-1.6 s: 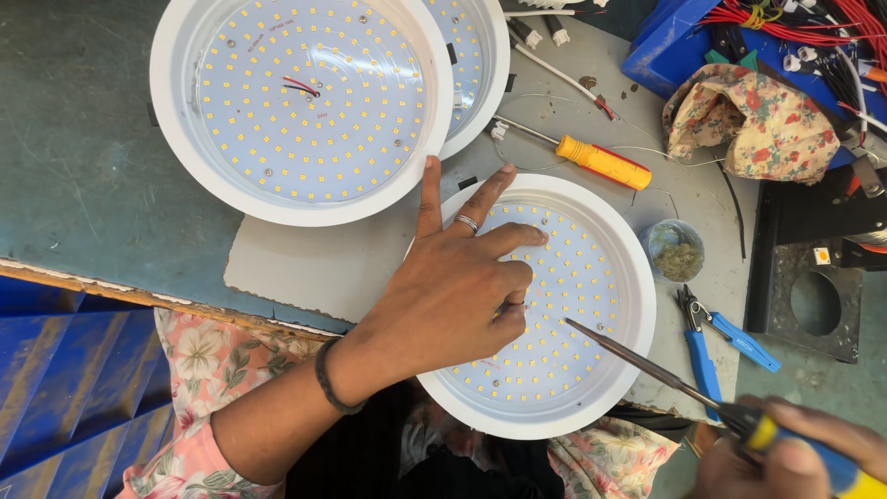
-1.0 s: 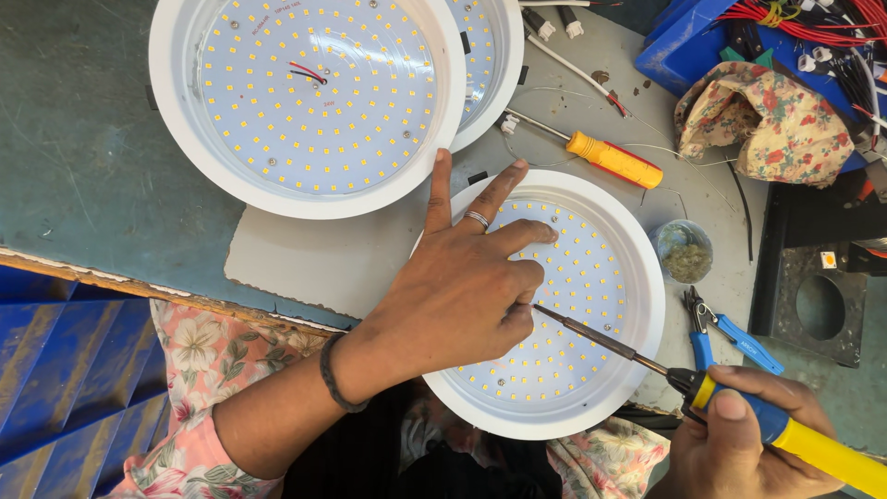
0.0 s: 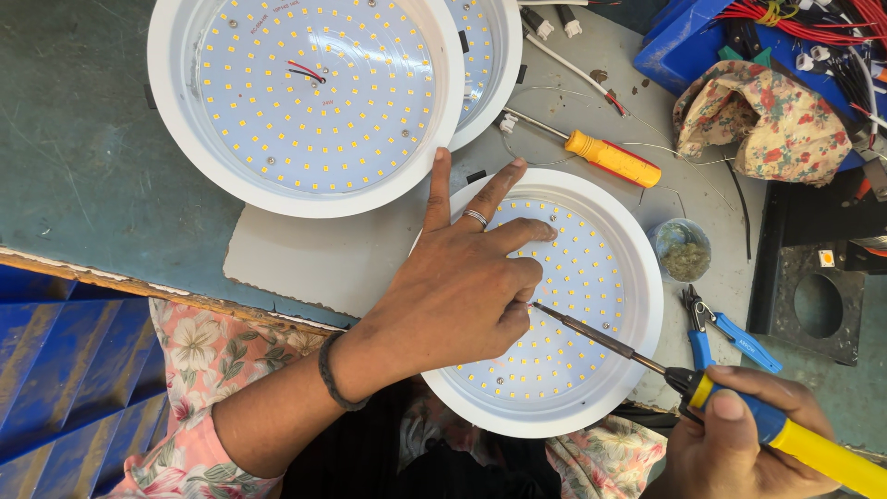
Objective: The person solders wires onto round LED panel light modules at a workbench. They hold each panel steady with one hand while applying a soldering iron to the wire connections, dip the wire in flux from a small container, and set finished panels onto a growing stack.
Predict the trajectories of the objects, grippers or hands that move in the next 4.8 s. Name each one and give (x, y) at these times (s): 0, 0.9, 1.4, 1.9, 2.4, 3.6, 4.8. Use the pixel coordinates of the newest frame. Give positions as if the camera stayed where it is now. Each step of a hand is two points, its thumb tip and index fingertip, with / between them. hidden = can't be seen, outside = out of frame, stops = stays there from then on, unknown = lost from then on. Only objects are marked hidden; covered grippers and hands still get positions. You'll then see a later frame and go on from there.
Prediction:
yellow and blue soldering iron: (692, 387) (685, 403) (803, 396) (872, 437) (742, 384) (717, 467) (652, 455)
round white LED panel: (536, 304) (512, 317) (569, 335) (524, 352) (561, 329) (557, 347) (536, 353)
left hand: (508, 300)/(502, 312) (481, 315)/(480, 319) (474, 436)/(463, 338) (455, 301)/(453, 216) (636, 224)/(662, 195) (543, 364)/(526, 366) (537, 364)/(518, 360)
right hand: (727, 396)/(719, 395) (719, 421)/(714, 413) (800, 454)/(829, 423) (831, 490)/(865, 466) (643, 409)/(713, 407) (611, 442)/(683, 490) (571, 440)/(612, 473)

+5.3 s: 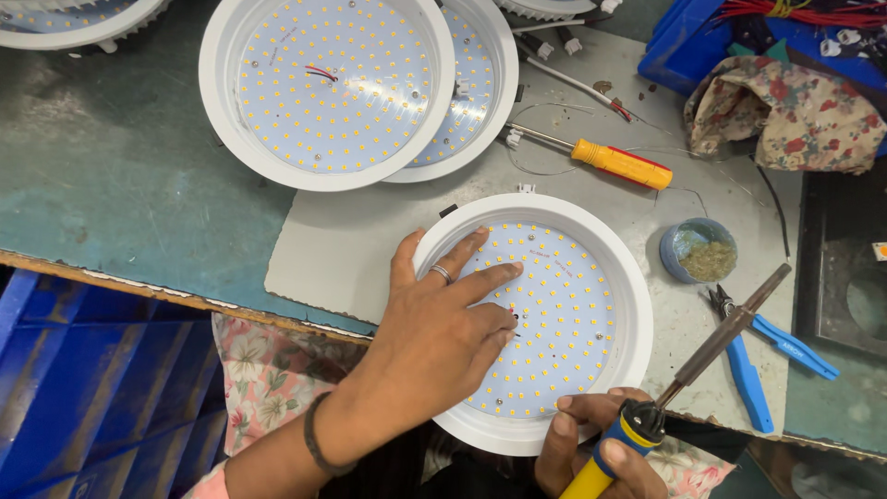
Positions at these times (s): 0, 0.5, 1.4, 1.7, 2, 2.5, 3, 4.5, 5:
yellow and blue soldering iron: (642, 421) (629, 436) (740, 432) (743, 449) (673, 432) (666, 424) (700, 421) hidden hidden
round white LED panel: (528, 324) (523, 331) (520, 327) (517, 329) (514, 329) (513, 328) (514, 327) outside outside
left hand: (504, 335)/(505, 330) (520, 331)/(507, 330) (508, 331)/(497, 334) (508, 333)/(497, 333) (508, 332)/(498, 332) (509, 334)/(499, 329) (509, 333)/(499, 328) outside (70, 201)/(94, 250)
right hand: (571, 419)/(620, 445) (577, 444)/(569, 435) (677, 444)/(701, 428) (740, 404)/(729, 388) (714, 460)/(699, 420) (712, 445)/(696, 405) (748, 435)/(734, 419) unknown

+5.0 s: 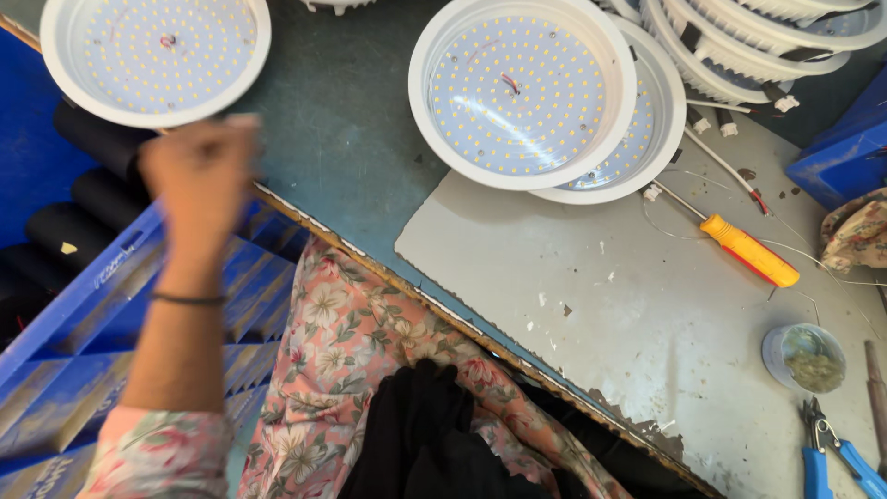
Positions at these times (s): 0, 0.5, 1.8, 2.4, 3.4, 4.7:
yellow and blue soldering iron: hidden outside (842, 432) (838, 428) (780, 397) (754, 413)
round white LED panel: (521, 90) (533, 102) (648, 320) (652, 325) (630, 325) (598, 339)
left hand: (247, 111)/(243, 158) (437, 86)/(436, 49) (511, 364)/(519, 340) (518, 475)/(517, 463) (600, 335)/(613, 307) (627, 294)/(608, 286)

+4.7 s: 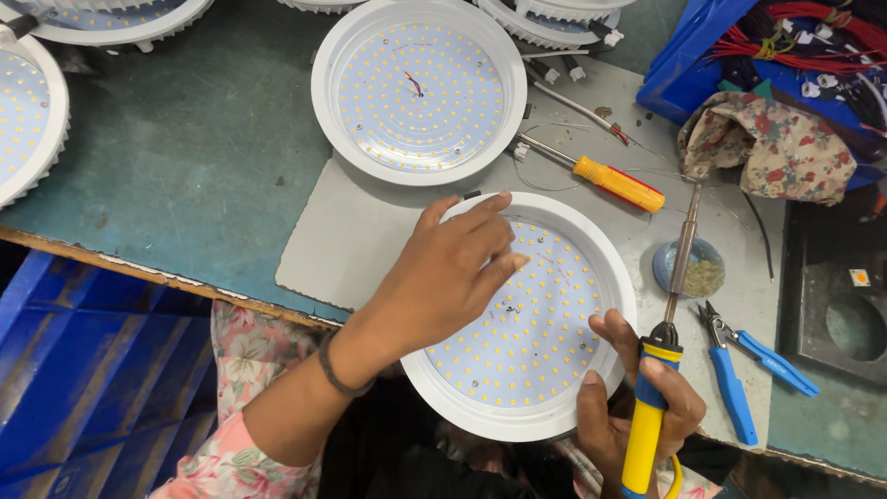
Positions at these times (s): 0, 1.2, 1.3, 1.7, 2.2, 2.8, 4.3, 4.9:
yellow and blue soldering iron: (664, 342) (665, 342) (666, 343) (663, 341) (663, 343) (664, 346) (673, 400) (669, 393)
left hand: (522, 267)/(505, 264) (502, 343)/(509, 338) (505, 346)/(500, 341) (513, 339)/(505, 328) (503, 316)/(493, 316) (498, 327)/(493, 327) (497, 315)/(490, 315) (496, 316)/(490, 314)
right hand: (589, 374)/(644, 370) (589, 375)/(645, 369) (589, 373)/(648, 368) (588, 374)/(646, 367) (587, 371)/(647, 369) (595, 379)/(647, 376) (705, 409)/(700, 411) (702, 398)/(693, 398)

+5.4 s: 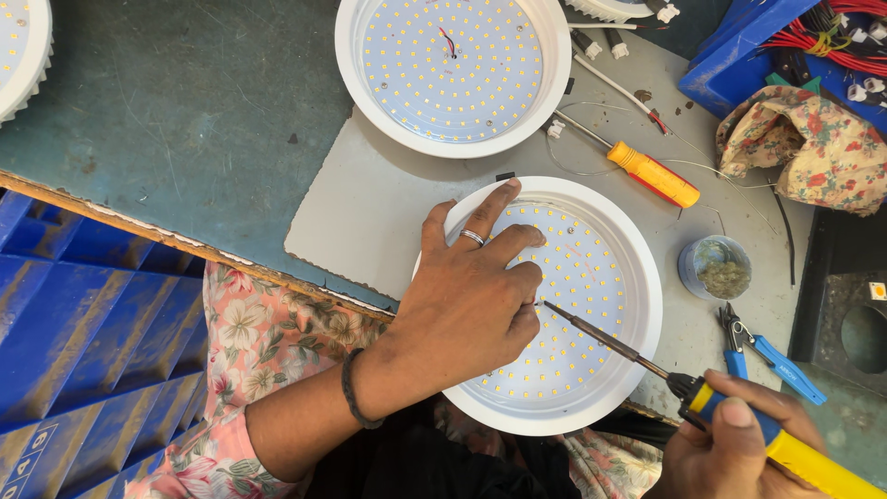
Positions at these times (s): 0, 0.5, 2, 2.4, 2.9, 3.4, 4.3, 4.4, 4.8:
yellow and blue soldering iron: (692, 392) (687, 390) (699, 343) (731, 345) (736, 312) (677, 362) (670, 361) (670, 361) (742, 392)
round white LED panel: (536, 305) (537, 304) (532, 309) (521, 281) (573, 297) (560, 307) (552, 303) stops
left hand: (520, 309)/(515, 305) (520, 309)/(516, 303) (438, 437)/(459, 371) (420, 260)/(433, 220) (613, 192)/(665, 176) (518, 297)/(553, 303) (536, 310)/(522, 309) (530, 310)/(520, 309) (531, 303)/(518, 308)
right hand: (739, 402)/(714, 397) (730, 399)/(708, 396) (663, 388)/(698, 363) (668, 398)/(718, 365) (639, 353)/(718, 336) (604, 385)/(659, 379) (599, 389)/(655, 380) (598, 391)/(653, 381) (694, 448)/(764, 426)

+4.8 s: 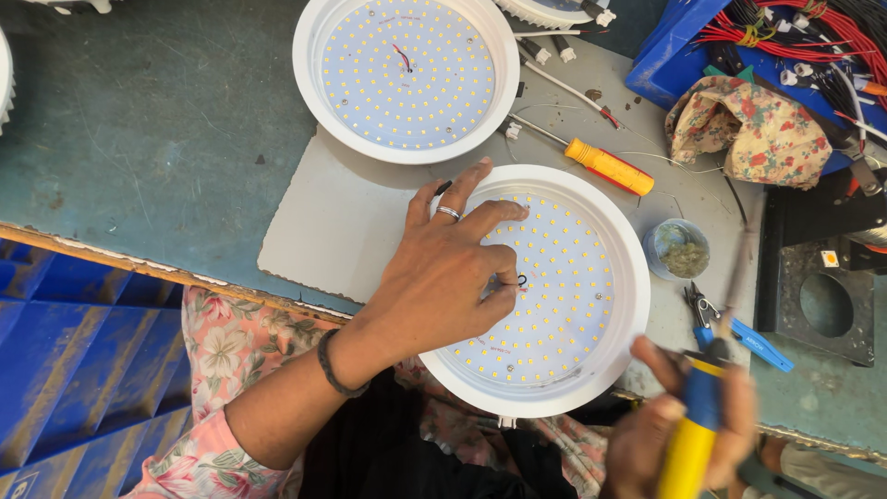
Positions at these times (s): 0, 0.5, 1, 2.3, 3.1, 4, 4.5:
yellow and blue soldering iron: (712, 358) (697, 388) (670, 373) (666, 377) (689, 384) (697, 391) (676, 383)
left hand: (506, 292)/(495, 298) (505, 291)/(497, 288) (503, 287)/(496, 286) (510, 279)/(504, 273) stops
right hand: (672, 415)/(737, 388) (741, 388)/(733, 387) (712, 383)/(698, 378) (699, 395)/(699, 373) (726, 411)/(718, 382) (733, 415)/(730, 385) (710, 406)/(704, 375)

